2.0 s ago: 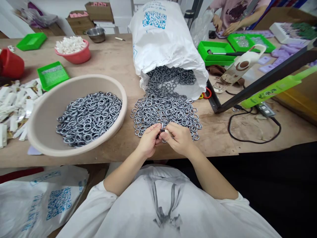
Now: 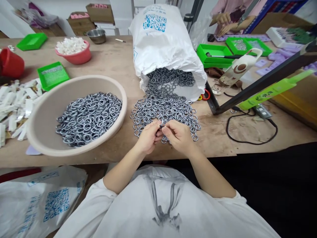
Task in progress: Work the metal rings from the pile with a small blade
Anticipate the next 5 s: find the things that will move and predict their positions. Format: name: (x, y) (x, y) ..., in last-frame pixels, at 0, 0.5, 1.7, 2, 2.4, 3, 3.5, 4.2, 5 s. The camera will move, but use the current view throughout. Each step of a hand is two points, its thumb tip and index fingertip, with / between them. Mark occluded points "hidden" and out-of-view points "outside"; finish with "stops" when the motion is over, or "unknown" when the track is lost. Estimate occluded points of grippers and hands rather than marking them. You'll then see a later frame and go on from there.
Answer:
small blade with white handle: (166, 128) (163, 126) (183, 112) (173, 123) (166, 127) (169, 113) (163, 115) (172, 125) (164, 115)
bunch of metal rings: (160, 128) (140, 132) (169, 123) (164, 125) (159, 127) (158, 137) (145, 132) (162, 129) (151, 134)
left hand: (164, 122)/(159, 129) (145, 125)/(146, 126) (174, 120)/(167, 130) (168, 121)/(166, 127) (162, 117)/(159, 127) (160, 130)/(156, 140) (148, 123)/(149, 127) (165, 124)/(163, 132) (153, 129)/(155, 137)
right hand: (162, 128)/(164, 134) (157, 127)/(161, 127) (174, 113)/(173, 119) (161, 125)/(163, 122) (160, 127)/(166, 134) (162, 112)/(168, 122) (156, 117)/(159, 122) (165, 125)/(161, 125) (158, 116)/(163, 119)

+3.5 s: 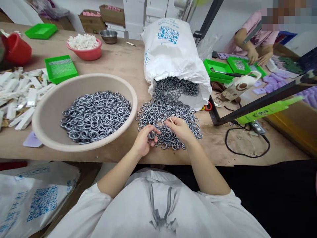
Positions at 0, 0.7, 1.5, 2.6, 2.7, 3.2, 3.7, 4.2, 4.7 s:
small blade with white handle: (170, 120) (179, 131) (169, 120) (178, 128) (179, 129) (182, 125) (173, 134) (173, 135) (164, 120)
bunch of metal rings: (152, 135) (169, 134) (159, 137) (172, 125) (172, 126) (169, 135) (166, 136) (166, 137) (150, 140)
left hand: (156, 126)/(155, 130) (175, 129)/(170, 137) (163, 133)/(162, 140) (176, 125)/(169, 129) (176, 124)/(172, 131) (175, 125)/(170, 135) (173, 125)/(167, 134) (173, 127)/(166, 136) (157, 132)/(155, 139)
right hand: (164, 121)/(165, 126) (173, 130)/(168, 129) (163, 121)/(168, 123) (174, 123)/(171, 129) (174, 124)/(172, 132) (177, 123)/(169, 128) (168, 134)/(172, 143) (167, 137)/(170, 145) (160, 121)/(164, 122)

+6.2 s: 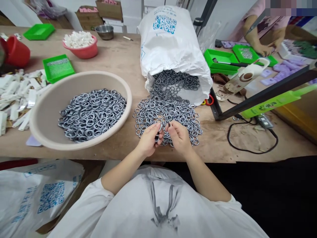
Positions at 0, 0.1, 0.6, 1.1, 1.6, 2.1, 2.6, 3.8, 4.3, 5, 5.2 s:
small blade with white handle: (169, 124) (166, 129) (162, 121) (160, 115) (169, 117) (172, 127) (167, 133) (171, 127) (174, 131) (164, 133) (165, 133)
bunch of metal rings: (158, 133) (159, 134) (160, 137) (143, 136) (145, 128) (162, 135) (160, 138) (161, 138) (160, 141) (157, 141) (156, 141)
left hand: (164, 123)/(160, 132) (163, 123)/(160, 132) (166, 130)/(161, 139) (148, 129)/(150, 126) (156, 123)/(155, 123) (169, 125)/(166, 130) (167, 125)/(162, 132) (165, 124)/(166, 128) (168, 129)/(164, 135) (164, 128)/(161, 132) (166, 131)/(161, 136)
right hand: (165, 126)/(164, 133) (163, 130)/(164, 138) (165, 125)/(170, 136) (159, 116)/(161, 117) (160, 118)/(162, 123) (165, 127)/(163, 124) (162, 135)/(165, 141) (162, 128)/(162, 126) (165, 132)/(162, 126) (162, 136)/(164, 142) (165, 130)/(168, 138)

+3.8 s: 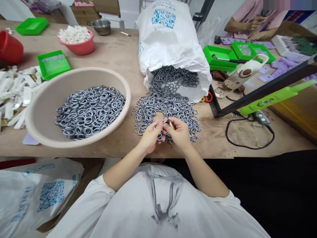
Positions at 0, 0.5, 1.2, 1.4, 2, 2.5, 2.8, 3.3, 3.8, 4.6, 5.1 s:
small blade with white handle: (171, 124) (174, 128) (164, 130) (165, 130) (157, 111) (170, 116) (177, 125) (164, 117) (156, 113) (170, 124) (165, 132)
bunch of metal rings: (160, 135) (159, 138) (157, 138) (156, 138) (113, 121) hidden hidden hidden hidden hidden hidden
bunch of metal rings: hidden hidden hidden hidden hidden (161, 121) (168, 129) (166, 130) (150, 132) (162, 130) (162, 132)
left hand: (165, 120)/(166, 125) (168, 126)/(164, 132) (164, 125)/(161, 129) (166, 127)/(161, 132) (126, 113)/(125, 115) (160, 122)/(159, 125) (171, 123)/(167, 133) (167, 124)/(162, 135) (153, 133)/(156, 129) (164, 124)/(162, 132) (162, 127)/(159, 135)
right hand: (162, 125)/(162, 123) (165, 128)/(162, 123) (162, 132)/(164, 139) (165, 127)/(168, 135) (151, 114)/(154, 117) (163, 113)/(164, 122) (169, 123)/(172, 129) (165, 129)/(168, 140) (152, 114)/(155, 112) (163, 124)/(162, 125) (162, 134)/(165, 142)

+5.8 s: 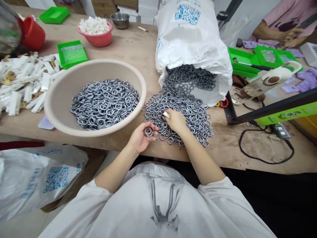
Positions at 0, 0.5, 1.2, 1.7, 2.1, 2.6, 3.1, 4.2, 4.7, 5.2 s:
small blade with white handle: (166, 114) (189, 125) (178, 134) (175, 118) (168, 115) (191, 127) (180, 135) (168, 114) (182, 125) (178, 127)
bunch of metal rings: (149, 132) (175, 126) (172, 132) (159, 138) (148, 134) (177, 134) (175, 134) (147, 134) (170, 126) (169, 133)
left hand: (152, 123)/(153, 127) (180, 125)/(177, 132) (178, 124)/(169, 134) (166, 132)/(164, 140) (154, 123)/(154, 126) (182, 128)/(177, 136) (178, 128)/(171, 137) (152, 120)/(149, 128) (173, 123)/(168, 130) (176, 125)/(170, 132)
right hand: (165, 116)/(164, 115) (181, 123)/(177, 121) (173, 134)/(178, 142) (168, 117)/(173, 122) (160, 117)/(165, 123) (182, 126)/(181, 132) (177, 136)/(183, 144) (165, 116)/(167, 119) (174, 125)/(173, 127) (170, 127)/(169, 125)

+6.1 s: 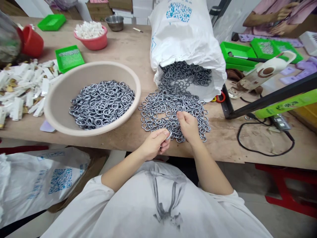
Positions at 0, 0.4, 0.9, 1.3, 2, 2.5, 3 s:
small blade with white handle: (169, 117) (167, 116) (175, 116) (176, 120) (169, 127) (170, 111) (175, 118)
bunch of metal rings: (167, 136) (146, 131) (155, 123) (166, 126) (162, 130) (154, 135) (158, 135)
left hand: (170, 129)/(163, 138) (150, 124)/(153, 121) (165, 121)/(163, 120) (172, 120)/(167, 129) (167, 119)/(163, 128) (161, 128)/(164, 127) (163, 119)/(163, 124)
right hand: (176, 113)/(179, 126) (165, 118)/(167, 118) (166, 115)/(169, 123) (168, 121)/(169, 126) (163, 128)/(166, 135) (166, 114)/(169, 112) (166, 117)/(165, 116)

